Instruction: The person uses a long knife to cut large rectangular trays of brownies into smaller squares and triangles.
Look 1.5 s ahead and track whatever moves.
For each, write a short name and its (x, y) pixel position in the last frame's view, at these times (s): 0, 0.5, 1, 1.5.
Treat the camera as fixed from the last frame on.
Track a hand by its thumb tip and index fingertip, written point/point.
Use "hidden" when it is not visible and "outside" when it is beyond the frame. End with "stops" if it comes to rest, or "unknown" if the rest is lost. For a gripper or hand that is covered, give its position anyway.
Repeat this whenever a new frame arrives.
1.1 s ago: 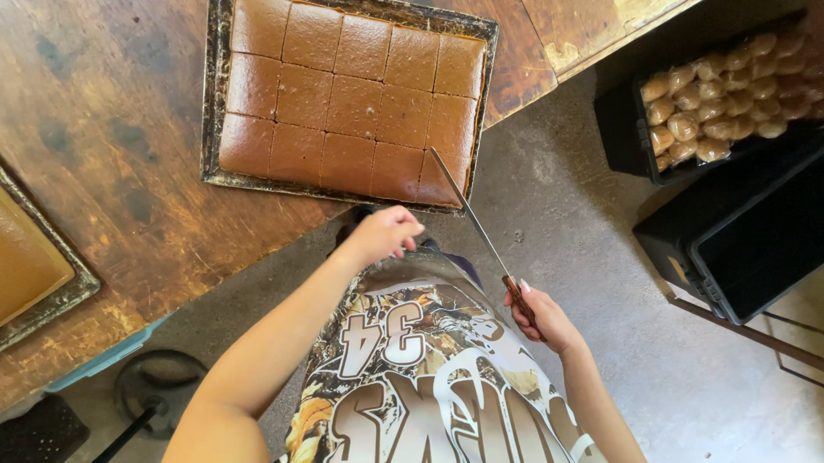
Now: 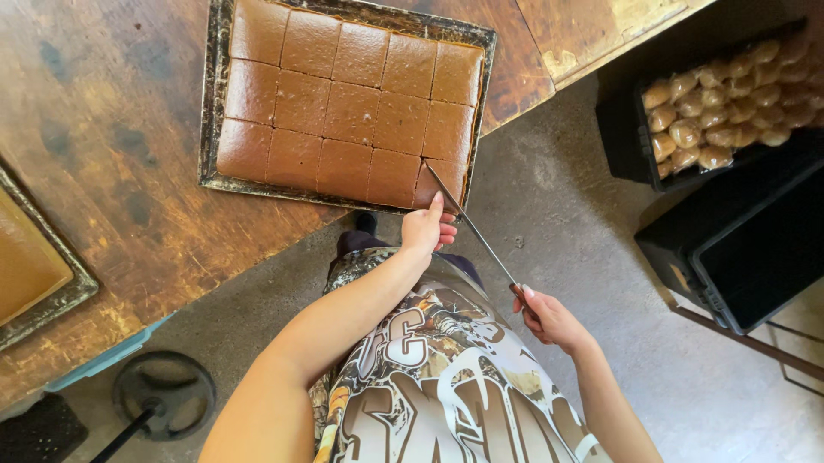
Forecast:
long knife with wooden handle: (485, 244) (472, 236) (488, 253) (565, 277)
right hand: (524, 286)/(514, 310) (512, 279)/(504, 305) (535, 303)/(528, 332) (602, 316)/(580, 342)

